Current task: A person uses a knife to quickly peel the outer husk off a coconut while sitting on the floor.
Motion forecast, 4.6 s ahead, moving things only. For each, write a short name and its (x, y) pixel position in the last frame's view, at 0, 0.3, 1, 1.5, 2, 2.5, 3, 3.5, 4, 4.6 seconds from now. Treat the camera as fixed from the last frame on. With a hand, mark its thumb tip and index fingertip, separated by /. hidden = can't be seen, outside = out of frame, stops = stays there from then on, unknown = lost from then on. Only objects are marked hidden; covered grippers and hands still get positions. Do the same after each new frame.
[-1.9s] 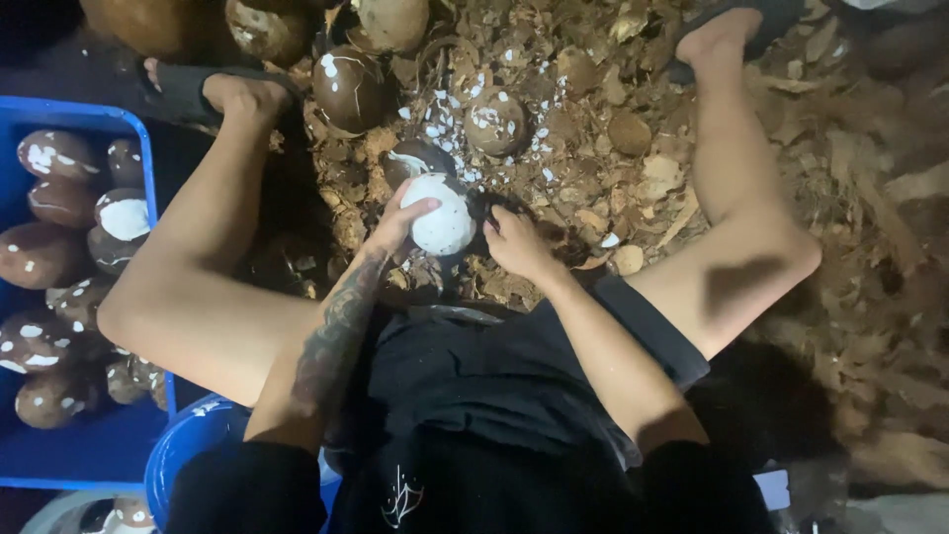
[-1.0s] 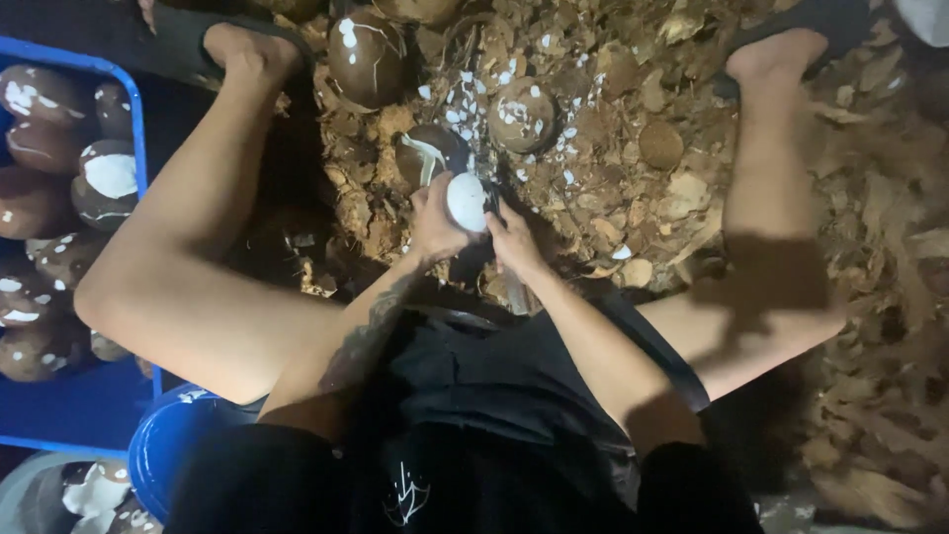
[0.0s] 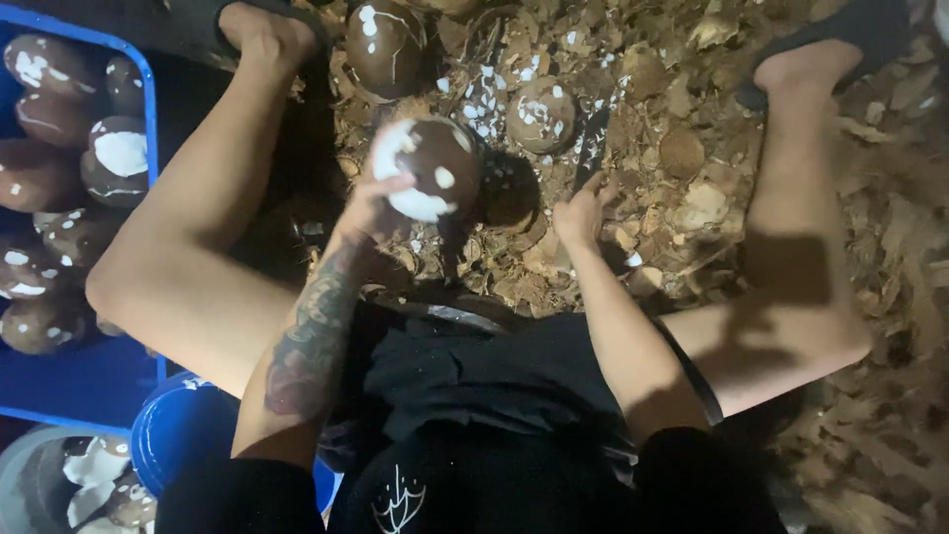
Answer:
partly peeled white coconut: (426, 169) (353, 126) (404, 169) (393, 193) (420, 196) (455, 201) (472, 207) (488, 209) stops
large dark knife: (589, 160) (528, 189) (528, 189) (528, 189) (528, 189) (557, 190) (539, 202) (498, 236) (557, 213) (530, 222)
brown unpeeled coconut: (543, 116) (547, 116) (486, 189) (476, 199) (480, 200) (516, 217) (516, 217) (516, 217) hidden hidden
left hand: (422, 179)/(411, 120) (335, 142)/(325, 89) (424, 187)/(394, 117) (417, 214)/(388, 148) (442, 212)/(415, 154) (470, 229)/(452, 161) (493, 236)/(452, 171) (505, 246)/(479, 166) (511, 251)/(472, 176) (518, 245)/(483, 173)
right hand: (559, 197)/(597, 171) (513, 152)/(555, 80) (484, 221)/(503, 157) (475, 198)/(475, 176) (488, 226)/(511, 194) (532, 207)/(584, 179) (551, 218)/(558, 201) (516, 259)/(519, 229) (547, 242)/(549, 231) (539, 235)/(537, 206)

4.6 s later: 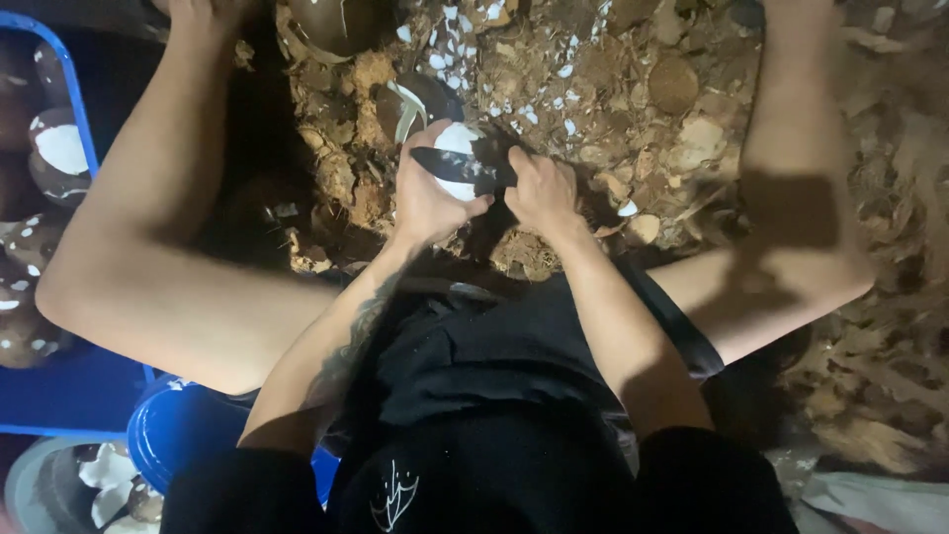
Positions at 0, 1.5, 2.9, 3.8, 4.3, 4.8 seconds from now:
large dark knife: (467, 169) (509, 138) (460, 153) (536, 131) (434, 189) (511, 129)
left hand: (496, 199)/(449, 124) (496, 207)/(451, 137) (494, 192)/(436, 120) (474, 196)/(418, 121) (497, 191)/(443, 118) (484, 198)/(434, 121)
right hand: (521, 186)/(515, 154) (552, 193)/(554, 192) (509, 186)/(510, 165) (545, 192)/(550, 183) (485, 197)/(483, 166) (533, 184)/(536, 168)

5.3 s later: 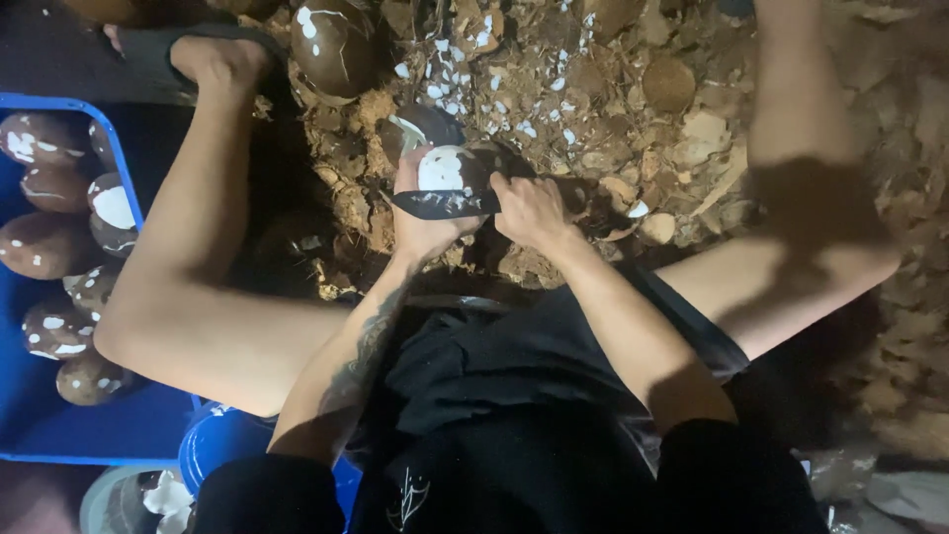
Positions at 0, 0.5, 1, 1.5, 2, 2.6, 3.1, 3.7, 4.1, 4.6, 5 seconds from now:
large dark knife: (452, 203) (499, 176) (454, 200) (470, 180) (536, 135) (457, 191) (451, 194) (443, 198) (526, 162) (436, 216) (455, 196)
left hand: (476, 215)/(433, 148) (483, 202)/(425, 147) (491, 222)/(450, 156) (489, 214)/(433, 154) (483, 214)/(430, 156) (488, 211)/(440, 151) (480, 223)/(437, 157) (479, 221)/(428, 150) stops
right hand: (510, 208)/(497, 179) (535, 195)/(534, 181) (499, 218)/(496, 199) (514, 201)/(512, 174) (560, 199)/(563, 184) (502, 208)/(499, 188) (573, 204)/(576, 205) (501, 215)/(494, 192) (552, 207)/(555, 201) (496, 227)/(488, 201) (502, 215)/(501, 188)

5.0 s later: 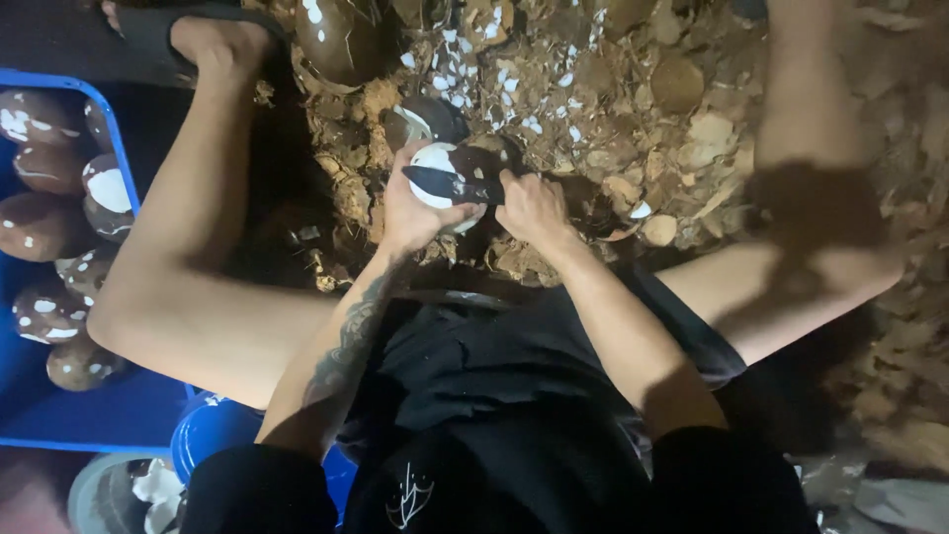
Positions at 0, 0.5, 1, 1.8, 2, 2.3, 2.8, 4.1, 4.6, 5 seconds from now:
large dark knife: (460, 185) (528, 144) (448, 194) (490, 180) (565, 142) (458, 183) (455, 197) (555, 138) (482, 134) (447, 191)
right hand: (507, 206)/(506, 179) (545, 195)/(549, 182) (498, 208)/(503, 190) (536, 197)/(540, 192) (579, 206)/(584, 205) (504, 208)/(513, 185) (504, 212)/(512, 180) (555, 205)/(564, 182) (516, 197)/(516, 173) (504, 221)/(511, 189)

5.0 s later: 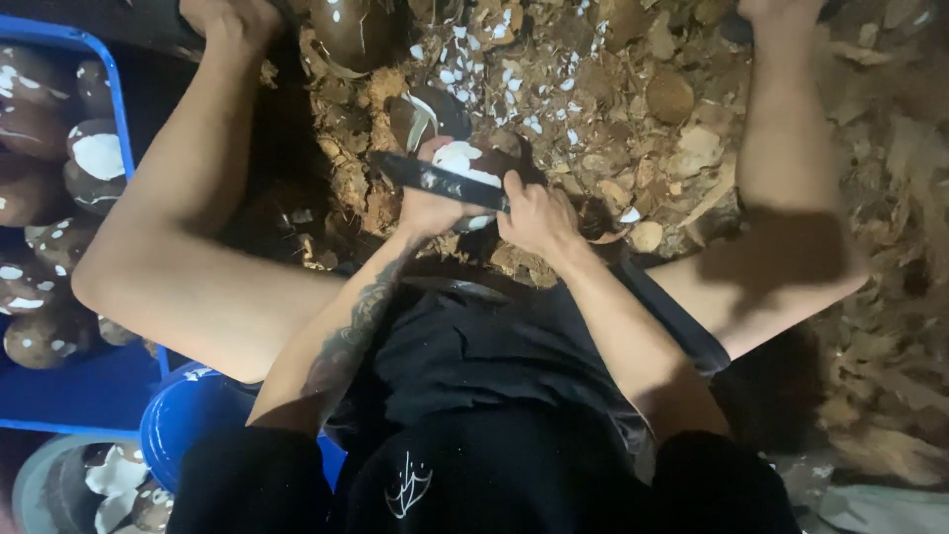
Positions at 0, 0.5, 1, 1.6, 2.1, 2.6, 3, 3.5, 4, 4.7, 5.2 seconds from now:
large dark knife: (449, 182) (462, 170) (525, 140) (455, 177) (599, 143) (454, 171) (453, 176) (457, 179) (530, 143) (456, 179) (463, 176)
left hand: (499, 208)/(451, 139) (496, 203)/(455, 144) (490, 207)/(448, 142) (489, 205)/(447, 142) (490, 214)/(455, 144) (482, 199)/(450, 135) (487, 202)/(455, 139) (479, 202)/(450, 135) (492, 204)/(462, 140) stops
right hand: (505, 215)/(512, 185) (509, 195)/(519, 184) (536, 197)/(544, 170) (513, 210)/(517, 186) (603, 191)/(611, 190) (510, 208)/(514, 190) (513, 205)/(513, 179) (515, 199)/(517, 184) (555, 188)/(558, 173) (513, 203)/(515, 187) (516, 198)/(518, 187)

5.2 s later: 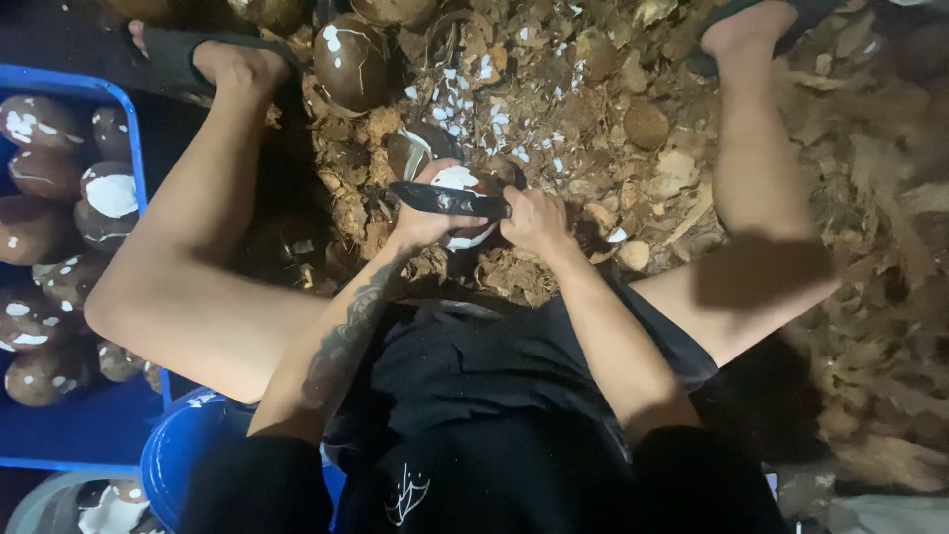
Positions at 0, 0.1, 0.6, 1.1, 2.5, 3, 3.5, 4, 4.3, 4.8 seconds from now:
large dark knife: (457, 202) (465, 202) (464, 194) (470, 201) (460, 201) (605, 143) (447, 206) (590, 145) (469, 168) (511, 155)
right hand: (508, 220)/(510, 210) (514, 218)/(514, 209) (512, 218)/(511, 196) (525, 216)/(524, 202) (514, 215)/(511, 197) (609, 191)/(605, 182) (509, 227)/(503, 209) (588, 215)/(588, 211) (515, 214)/(515, 197) (540, 212)/(535, 205)

